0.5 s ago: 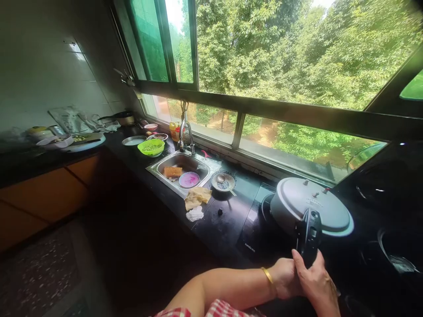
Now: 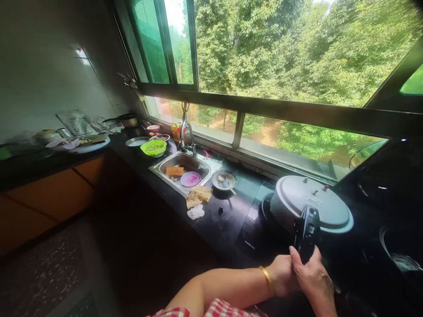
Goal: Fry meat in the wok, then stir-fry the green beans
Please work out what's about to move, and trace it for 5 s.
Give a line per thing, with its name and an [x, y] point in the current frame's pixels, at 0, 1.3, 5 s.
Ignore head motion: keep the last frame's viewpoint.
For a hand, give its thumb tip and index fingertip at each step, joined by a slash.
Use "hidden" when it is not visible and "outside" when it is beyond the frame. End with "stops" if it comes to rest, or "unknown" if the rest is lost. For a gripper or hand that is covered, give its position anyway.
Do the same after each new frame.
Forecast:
silver pressure cooker lid with black handle: [314, 203] [309, 195] [308, 193]
left hand: [299, 257]/[314, 266] [302, 257]/[309, 264] outside

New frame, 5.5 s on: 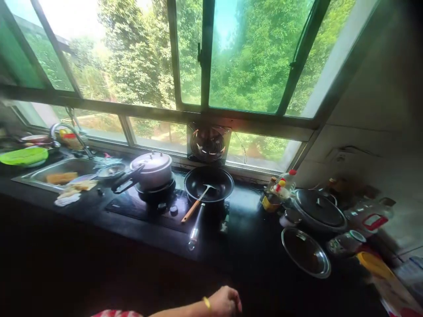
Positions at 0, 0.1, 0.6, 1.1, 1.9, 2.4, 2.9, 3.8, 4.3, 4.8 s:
left hand: [232, 310]/[241, 314] [206, 303]/[213, 304] [91, 266]/[97, 271] [95, 215]/[104, 222] [123, 187]/[121, 194] [126, 188]/[128, 194] [125, 190]/[130, 195] [125, 191]/[128, 196] [126, 188]/[128, 196] [134, 191]/[134, 196]

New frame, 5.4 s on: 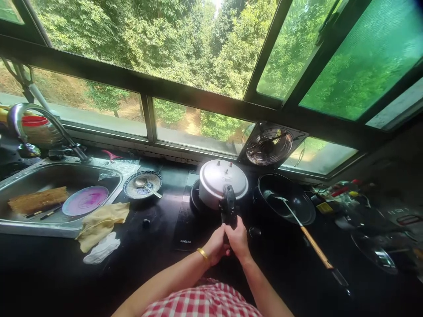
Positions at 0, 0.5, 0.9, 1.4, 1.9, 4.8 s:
silver pressure cooker lid with black handle: [223, 179] [223, 179] [223, 178] [223, 178] [223, 169] [158, 174]
right hand: [227, 224]/[230, 215] [228, 226]/[230, 215] [229, 223]/[231, 214] [250, 220]/[249, 214] [249, 205]/[254, 204] unknown

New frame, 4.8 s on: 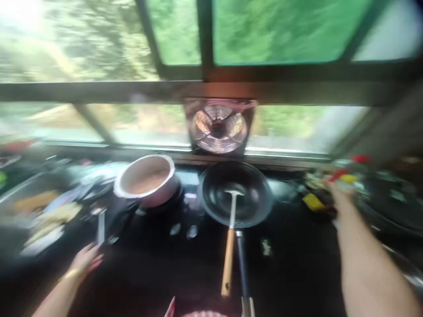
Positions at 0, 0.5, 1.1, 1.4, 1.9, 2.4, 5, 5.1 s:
dark sauce bottle with yellow cap: hidden hidden [232, 204] [207, 193] [213, 184] [211, 187] [301, 205] [301, 205]

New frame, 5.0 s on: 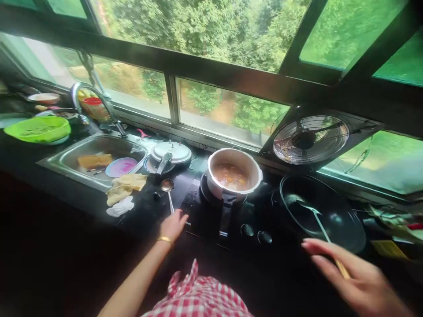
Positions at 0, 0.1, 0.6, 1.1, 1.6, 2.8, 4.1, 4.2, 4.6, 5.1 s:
steel ladle: [170, 196] [170, 199] [180, 195] [243, 166] [235, 166] [240, 172] [242, 161] [241, 162] [232, 178] [236, 164]
left hand: [190, 217]/[186, 215] [179, 207]/[172, 208] [185, 199]/[181, 207] [200, 198]/[201, 206] [174, 207]/[174, 215] [183, 207]/[182, 216] [216, 237]/[220, 239] [228, 241]/[233, 236] [255, 245]/[255, 230] [250, 236]/[252, 228]

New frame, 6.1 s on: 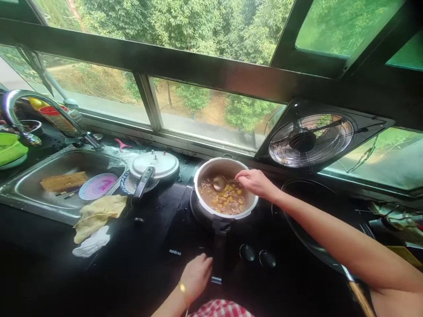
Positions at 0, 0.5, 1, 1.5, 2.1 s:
steel ladle: [231, 180] [225, 179] [224, 181] [218, 172] [223, 186]
right hand: [241, 179]/[235, 181] [236, 170]/[233, 172] [230, 168]/[229, 171] [227, 161]/[224, 165] [231, 182]/[230, 188]

